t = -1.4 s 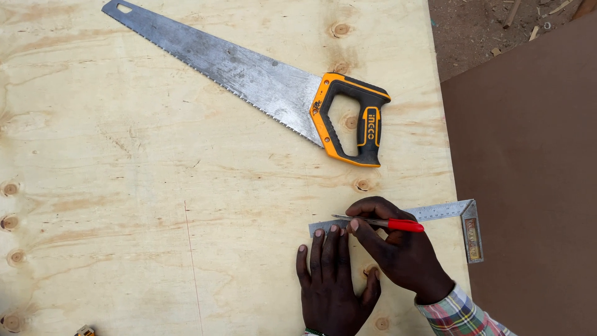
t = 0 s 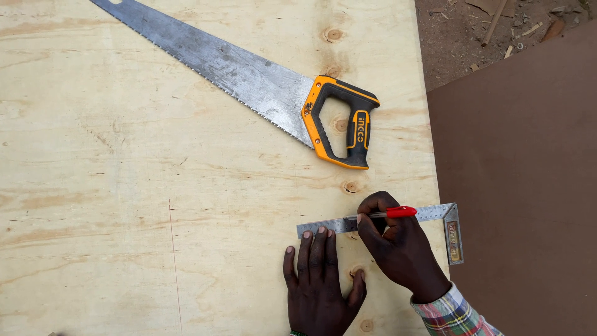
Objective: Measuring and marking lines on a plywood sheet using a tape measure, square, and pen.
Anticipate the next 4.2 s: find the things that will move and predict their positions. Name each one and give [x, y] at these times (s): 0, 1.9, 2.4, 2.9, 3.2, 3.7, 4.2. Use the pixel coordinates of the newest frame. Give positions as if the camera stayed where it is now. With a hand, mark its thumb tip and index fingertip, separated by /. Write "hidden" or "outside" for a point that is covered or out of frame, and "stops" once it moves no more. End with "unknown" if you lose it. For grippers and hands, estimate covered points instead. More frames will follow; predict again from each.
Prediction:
pen with red cap: [381, 215] hidden hidden outside outside outside outside
orange and black tape measure with yellow blade: hidden hidden hidden [373, 307] [432, 201] [416, 170] [417, 172]

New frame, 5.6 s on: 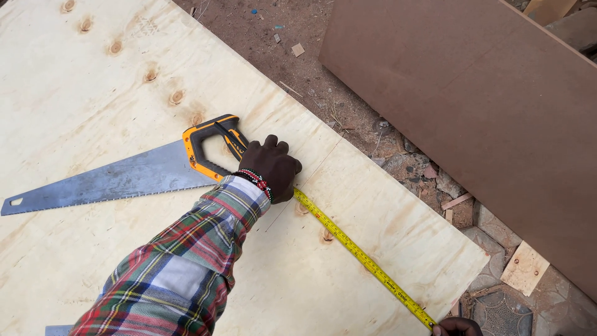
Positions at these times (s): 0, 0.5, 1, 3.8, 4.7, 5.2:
pen with red cap: hidden hidden hidden [447, 325] [288, 260] [285, 262]
orange and black tape measure with yellow blade: [284, 181] [283, 183] [287, 186] [271, 209] [275, 212] [279, 211]
left hand: [288, 184]/[292, 175] [285, 182]/[287, 177] [285, 184]/[285, 182] [259, 217]/[262, 210] stops

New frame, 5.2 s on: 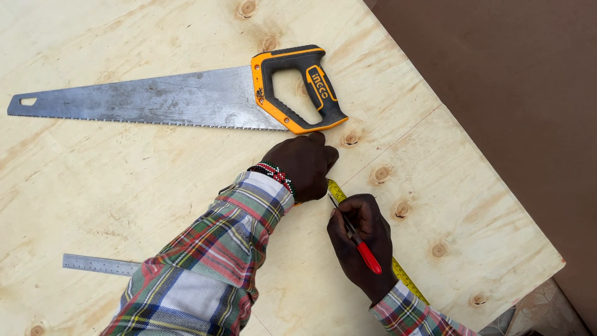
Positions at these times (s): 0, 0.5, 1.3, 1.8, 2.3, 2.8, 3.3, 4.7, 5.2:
steel try square: [121, 268] [121, 268] [121, 268] [121, 268] [121, 268] [216, 245] [449, 137] [433, 135] [426, 136]
pen with red cap: [354, 234] [356, 234] [366, 238] [552, 294] [436, 281] [416, 274] [486, 127] [493, 122] [492, 121]
orange and black tape measure with yellow blade: [319, 174] [317, 175] [314, 177] [311, 213] [307, 254] [303, 302] stops
right hand: [336, 214]/[342, 215] [338, 211]/[346, 214] [343, 220]/[351, 221] [515, 281]/[521, 272] [401, 267]/[381, 255] [388, 275]/[372, 273] [462, 124]/[461, 117] [461, 118]/[465, 119] [462, 118]/[465, 120]

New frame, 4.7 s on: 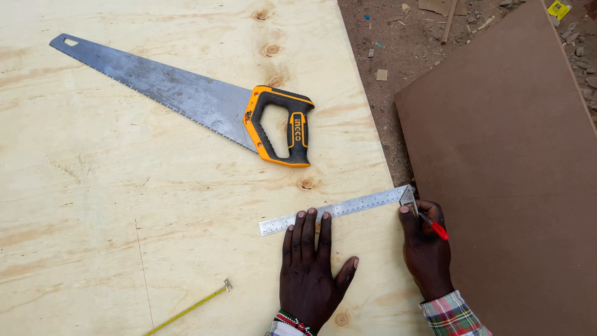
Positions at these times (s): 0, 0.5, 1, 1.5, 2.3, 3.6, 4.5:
pen with red cap: [429, 221] [429, 220] [426, 219] [427, 225] [427, 225] [426, 231] [303, 207]
right hand: [405, 207]/[410, 209] [405, 206]/[410, 210] [404, 207]/[409, 208] [405, 208]/[410, 208] [405, 210]/[409, 208] [406, 208]/[409, 209] [285, 212]/[281, 216]

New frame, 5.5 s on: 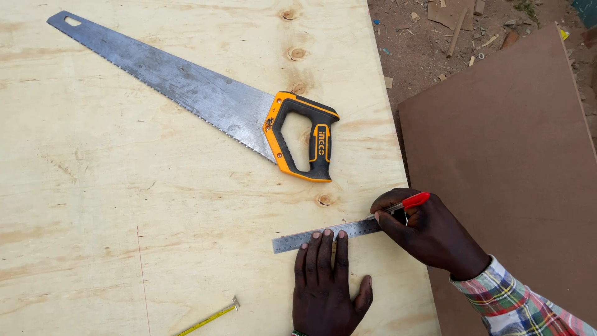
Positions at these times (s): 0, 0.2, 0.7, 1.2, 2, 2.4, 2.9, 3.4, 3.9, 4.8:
steel try square: [362, 228] [370, 226] [372, 225] [360, 233] [265, 249] stops
pen with red cap: [398, 206] [439, 199] [470, 209] [440, 245] [338, 272] [336, 270] [337, 267] [334, 267] stops
left hand: [368, 274]/[342, 234] [370, 274]/[343, 233] [368, 274]/[341, 234] [348, 281]/[320, 239] [256, 298]/[224, 262] [257, 296]/[223, 259] [255, 298]/[220, 260] [248, 300]/[215, 261] stops
right hand: [378, 212]/[374, 219] [415, 204]/[411, 211] [452, 201]/[441, 193] [411, 241]/[424, 222] [316, 287]/[319, 252] [313, 283]/[318, 249] [315, 286]/[319, 250] [311, 285]/[315, 251] stops

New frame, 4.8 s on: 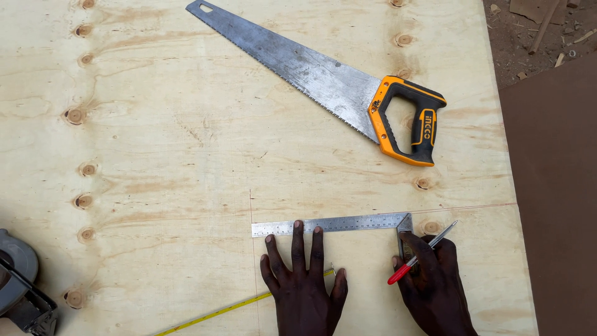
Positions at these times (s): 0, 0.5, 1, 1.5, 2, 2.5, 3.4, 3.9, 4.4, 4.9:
steel try square: [355, 223] [356, 223] [354, 223] [354, 223] [355, 225] [357, 223] [353, 225] [362, 224] [338, 227] [355, 217]
pen with red cap: [423, 252] [447, 221] [414, 208] [392, 208] [324, 210] [284, 212] [274, 217] [290, 213] [354, 222] [421, 251]
left hand: [343, 268]/[316, 228] [343, 269]/[317, 229] [343, 268]/[317, 228] [343, 268]/[317, 228] [343, 267]/[316, 228] [340, 267]/[316, 237] [340, 267]/[315, 234] [340, 267]/[318, 236] [343, 270]/[314, 231] [265, 292]/[263, 286]
right hand: [397, 266]/[403, 235] [431, 213]/[412, 211] [397, 206]/[395, 220] [375, 207]/[378, 223] [313, 213]/[316, 222] [273, 216]/[277, 225] [257, 220]/[257, 225] [276, 218]/[277, 224] [340, 224]/[328, 204] [390, 256]/[405, 233]

